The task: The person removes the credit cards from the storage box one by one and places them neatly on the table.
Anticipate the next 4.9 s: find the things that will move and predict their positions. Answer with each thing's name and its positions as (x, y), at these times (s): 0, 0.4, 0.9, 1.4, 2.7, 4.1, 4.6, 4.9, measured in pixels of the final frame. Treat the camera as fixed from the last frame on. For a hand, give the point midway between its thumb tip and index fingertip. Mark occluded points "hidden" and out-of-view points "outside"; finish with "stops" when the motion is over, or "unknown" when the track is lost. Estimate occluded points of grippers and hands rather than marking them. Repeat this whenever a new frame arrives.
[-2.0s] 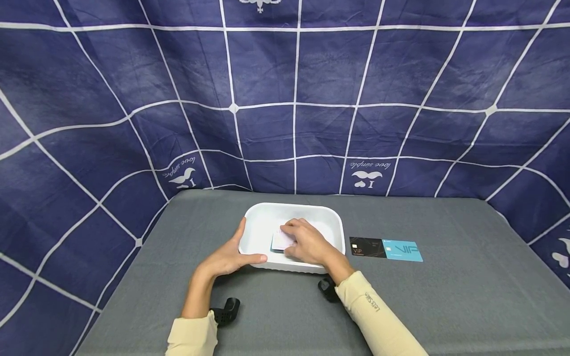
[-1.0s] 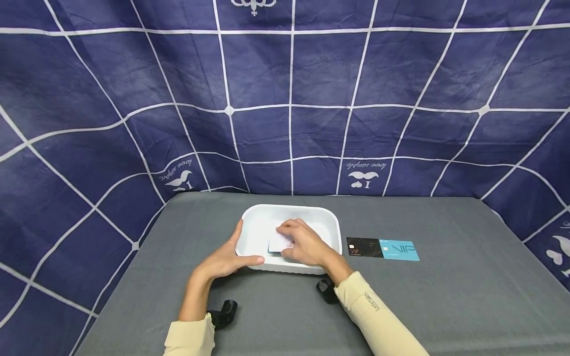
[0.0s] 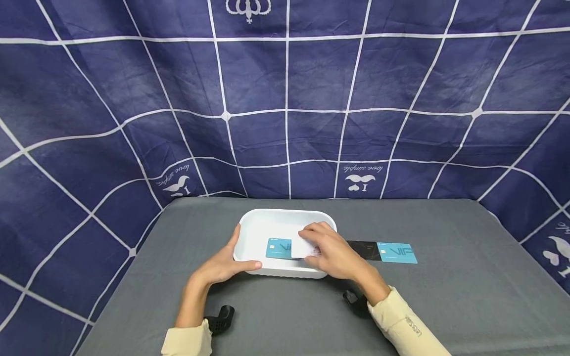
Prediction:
pink floral card: (306, 247) (335, 247) (368, 258) (410, 256) (429, 255) stops
right hand: (299, 248) (326, 249) (362, 262) (404, 260) (427, 258) stops

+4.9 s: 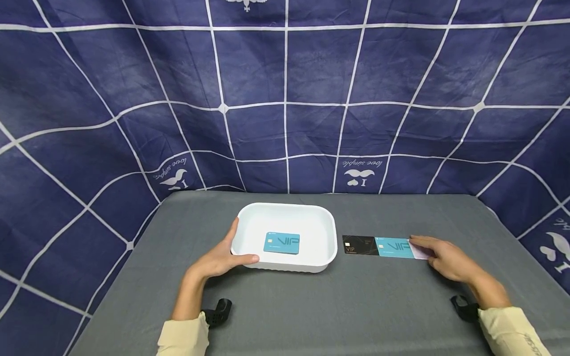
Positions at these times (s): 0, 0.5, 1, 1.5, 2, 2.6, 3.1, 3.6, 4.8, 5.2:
right hand: (422, 251) (386, 244) (330, 242) (281, 251) (269, 233) (268, 239) (272, 242) (271, 242) (266, 239) (265, 239)

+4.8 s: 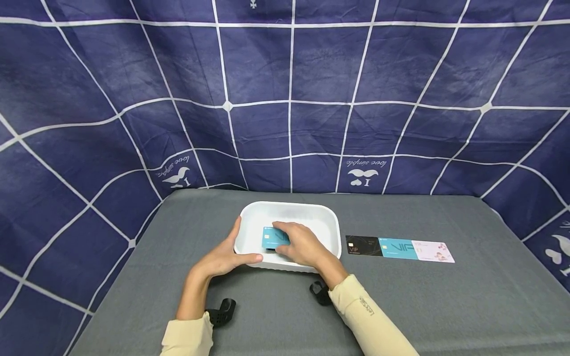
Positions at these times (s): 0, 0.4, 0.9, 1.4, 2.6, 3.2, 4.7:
blue VIP card: (279, 238) (278, 238) (283, 238) (328, 235) (370, 264) stops
right hand: (270, 239) (268, 239) (275, 240) (319, 237) (363, 266) stops

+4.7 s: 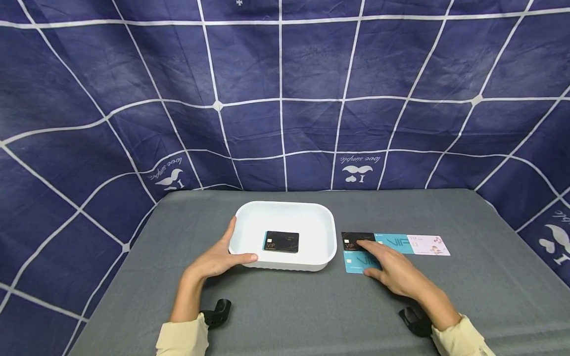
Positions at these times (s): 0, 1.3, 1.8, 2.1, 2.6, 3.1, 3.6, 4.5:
right hand: (359, 260) (366, 259) (349, 247) (308, 239) (271, 240) stops

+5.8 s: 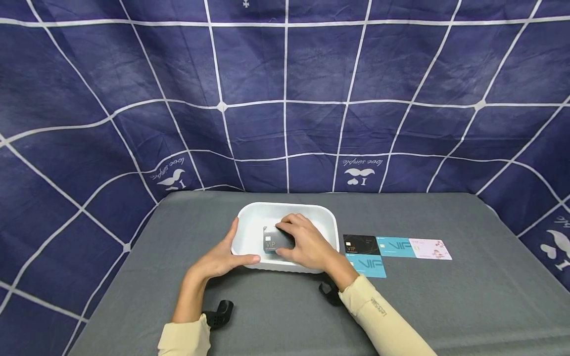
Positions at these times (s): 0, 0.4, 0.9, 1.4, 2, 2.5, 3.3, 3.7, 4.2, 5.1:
black VIP card: (281, 238) (293, 248) (352, 261) (395, 265) (401, 265) stops
right hand: (272, 241) (284, 249) (344, 264) (389, 269) (399, 266) (397, 269) (399, 269) (399, 270) (400, 269) (356, 258)

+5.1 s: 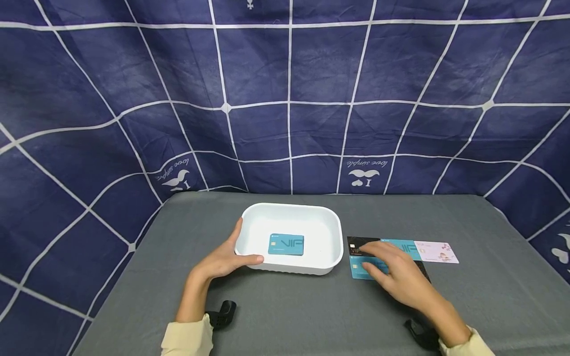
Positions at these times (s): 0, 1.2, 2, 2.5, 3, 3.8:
right hand: (359, 260) (276, 245) (277, 245) (277, 245) (276, 242) (274, 241)

